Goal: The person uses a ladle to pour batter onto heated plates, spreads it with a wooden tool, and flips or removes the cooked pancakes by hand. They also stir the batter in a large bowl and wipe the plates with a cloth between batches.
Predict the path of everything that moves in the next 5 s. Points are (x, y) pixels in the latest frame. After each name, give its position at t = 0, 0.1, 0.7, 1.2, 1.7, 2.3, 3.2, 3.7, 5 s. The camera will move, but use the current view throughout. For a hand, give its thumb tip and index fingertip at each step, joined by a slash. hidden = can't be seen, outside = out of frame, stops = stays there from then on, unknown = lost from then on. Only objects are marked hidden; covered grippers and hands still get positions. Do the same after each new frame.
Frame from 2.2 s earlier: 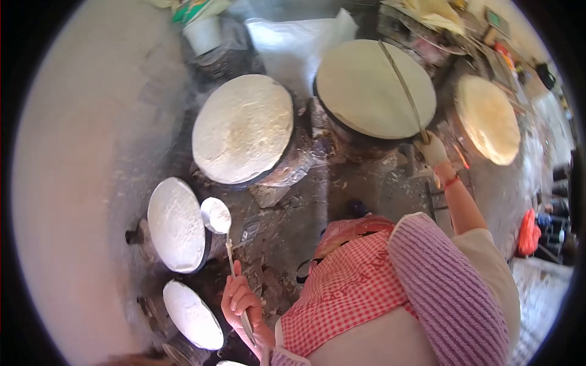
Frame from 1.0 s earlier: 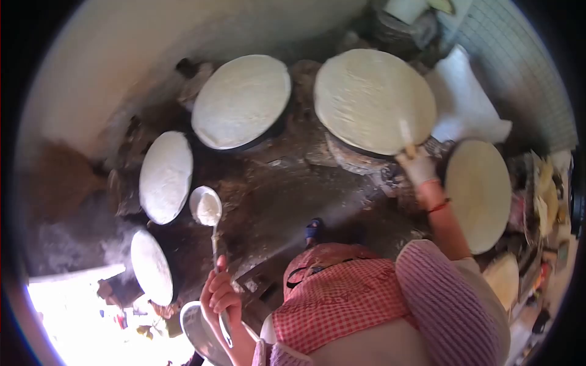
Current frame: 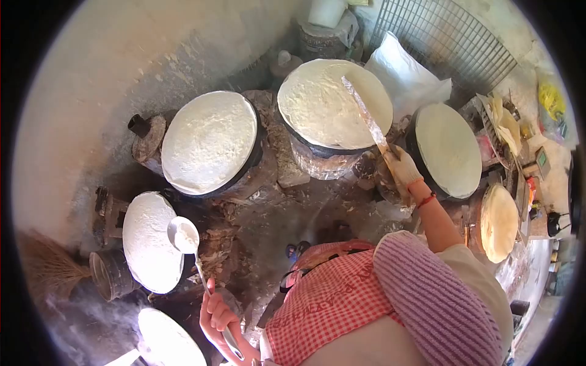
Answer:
metal ladle: (200, 269) (210, 267) (234, 263) (219, 275) (179, 300) (164, 298) (184, 361) (217, 363) outside
long wooden spreader: (374, 128) (375, 125) (331, 114) (319, 150) (245, 128) (219, 118) (149, 191) (132, 156) (97, 220)
large thin pancake: (152, 242) (152, 242) (152, 242) (152, 242) (152, 242) (152, 242) (152, 242) (152, 242) (204, 216)
left hand: (204, 298)/(211, 283) (213, 296)/(220, 280) (238, 292)/(246, 273) (228, 299)/(231, 284) (188, 319)/(186, 305) (171, 316)/(169, 303) outside/(192, 359) outside/(229, 360) outside
right hand: (386, 153)/(386, 148) (388, 152)/(388, 149) (350, 133)/(356, 131) (353, 174)/(350, 171) (248, 137)/(253, 140) (239, 119)/(248, 125) (177, 211)/(177, 208) (154, 172)/(156, 165) (130, 193)/(122, 197)

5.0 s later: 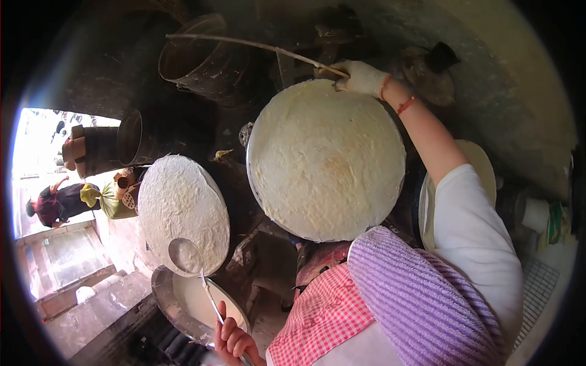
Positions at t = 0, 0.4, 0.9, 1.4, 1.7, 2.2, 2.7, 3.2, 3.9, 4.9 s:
metal ladle: (208, 293) (211, 294) (211, 309) (193, 319) (187, 315) (202, 298) (201, 298) (196, 306) (196, 276) (167, 253)
long wooden spreader: (275, 49) (281, 29) (266, 40) (224, 47) (235, 59) (330, 197) (303, 188) (318, 202) (423, 166) (399, 94)
large thin pancake: (326, 160) (324, 154) (329, 157) (318, 122) (315, 135) stops
left hand: (216, 325)/(223, 303) (218, 324)/(225, 302) (215, 335)/(223, 316) (203, 339)/(208, 324) (197, 334)/(199, 321) (199, 314)/(211, 305) (201, 315)/(210, 304) (200, 330)/(206, 312) (188, 300)/(203, 286) (163, 275)/(174, 263)
right hand: (335, 87)/(322, 74) (342, 85)/(326, 69) (351, 107)/(325, 78) (283, 49)/(276, 41) (314, 100)/(310, 77) (353, 247)/(358, 229) (322, 226)/(319, 208) (336, 244)/(337, 224) (388, 170)/(397, 161) (376, 117)/(380, 118)

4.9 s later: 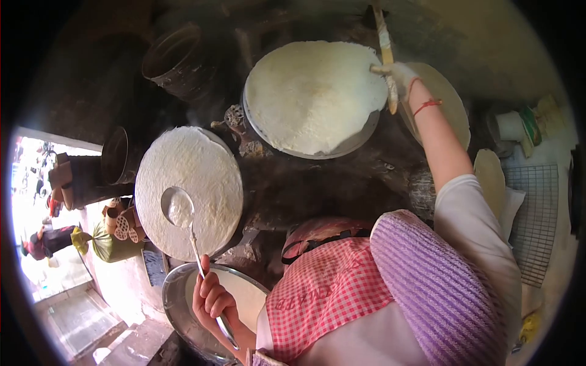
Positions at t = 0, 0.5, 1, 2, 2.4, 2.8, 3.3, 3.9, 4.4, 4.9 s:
metal ladle: (195, 249) (195, 252) (184, 268) (190, 315) (297, 297) (435, 327) (475, 349) (439, 339) (312, 334) (305, 335)
long wooden spreader: (385, 50) (383, 34) (381, 59) (417, 47) (540, 216) (514, 364) (477, 351) (478, 330) (398, 248) (323, 320)
large thin pancake: (314, 97) (311, 85) (312, 88) (338, 88) (474, 216) (489, 354) outside (459, 362) hidden hidden
left hand: (194, 279)/(206, 258) (195, 280)/(205, 258) (194, 283)/(197, 266) (205, 329)/(206, 313) (291, 316)/(306, 306) (418, 341)/(429, 339) (467, 359)/(468, 358) (428, 350)/(440, 342) (306, 340)/(318, 328) (305, 350)/(305, 336)
right hand: (371, 72)/(372, 74) (366, 50)/(364, 54) (367, 74)/(364, 79) (403, 66)/(394, 65) (520, 241)/(517, 225) outside/(509, 362) outside (443, 356)/(451, 349) (409, 282)/(411, 266) (351, 319)/(328, 309)

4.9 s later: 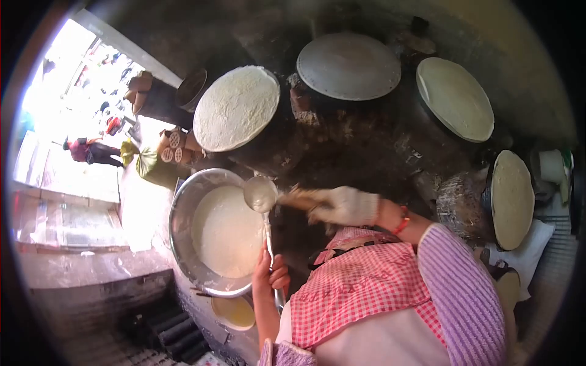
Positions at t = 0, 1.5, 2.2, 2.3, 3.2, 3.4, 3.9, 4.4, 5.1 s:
metal ladle: (268, 236) (193, 156) (180, 143) (171, 142) (205, 115) (211, 116) (203, 133) (205, 129) (193, 148)
long wooden spreader: (288, 200) (194, 159) (173, 152) (164, 155) (196, 120) (202, 118) (197, 135) (198, 133) (182, 150)
dark wiping cloth: hidden (352, 50) (333, 59) (340, 47) (387, 55) (327, 33) (323, 45) (314, 45) outside
left hand: (260, 253)/(268, 239) (185, 176)/(186, 171) (165, 167)/(167, 163) (164, 167)/(168, 162) (185, 134)/(189, 124) (196, 129)/(195, 123) (188, 148)/(190, 138) (190, 142)/(196, 128) (183, 163)/(185, 159)
right hand: (316, 215)/(299, 194) (350, 71)/(346, 54) (330, 67)/(326, 56) (331, 47)/(334, 38) (384, 48)/(392, 45) (317, 34)/(324, 31) (319, 45)/(326, 40) (311, 45)/(317, 35) (323, 8)/outside

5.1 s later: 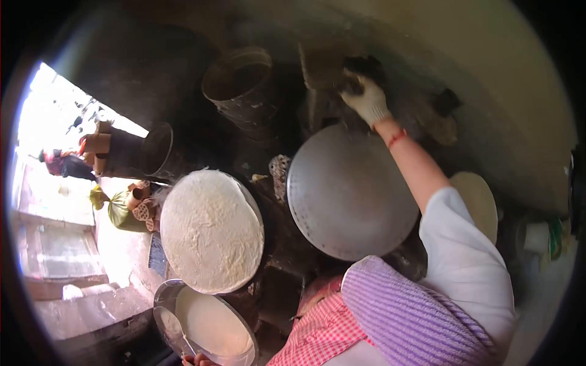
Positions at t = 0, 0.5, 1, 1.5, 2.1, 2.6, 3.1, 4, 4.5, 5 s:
metal ladle: (186, 341) (200, 364) (200, 356) outside (215, 343) outside outside outside (262, 315) (403, 217)
long wooden spreader: (177, 348) outside outside (215, 351) (219, 346) (215, 359) outside (191, 346) (386, 261) (415, 231)
dark wiping cloth: (362, 71) (317, 47) hidden hidden hidden hidden hidden hidden hidden hidden
left hand: (186, 364)/(188, 365) outside (209, 365)/(206, 353) outside (220, 348)/(226, 351) outside outside outside (249, 327)/(276, 324) (405, 224)/(407, 223)
right hand: (342, 93)/(347, 72) (316, 42)/(323, 36) (195, 360)/(204, 365) (223, 365)/(229, 349) (235, 359)/(235, 351) outside/(234, 361) outside outside/(232, 365) (386, 303)/(385, 286) (407, 281)/(412, 266)

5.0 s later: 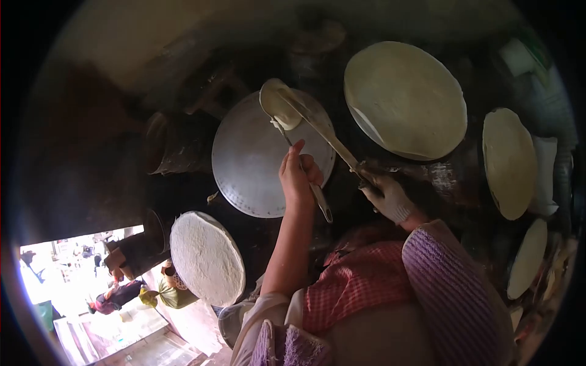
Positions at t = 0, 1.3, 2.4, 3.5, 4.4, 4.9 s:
metal ladle: (288, 142) (137, 307) (143, 310) (186, 298) (203, 315) (211, 257)
long wooden spreader: (331, 140) (273, 141) (253, 141) (320, 139) (251, 120) (253, 152)
left hand: (292, 147)/(304, 142) (164, 330)/(168, 329) (189, 324)/(185, 319) (208, 304)/(207, 293) (222, 319)/(218, 309) (230, 270)/(225, 262)
right hand: (365, 191)/(361, 173) (305, 172)/(307, 157) (290, 154)/(290, 144) (338, 161)/(335, 150) (291, 114)/(282, 108) (301, 135)/(289, 132)

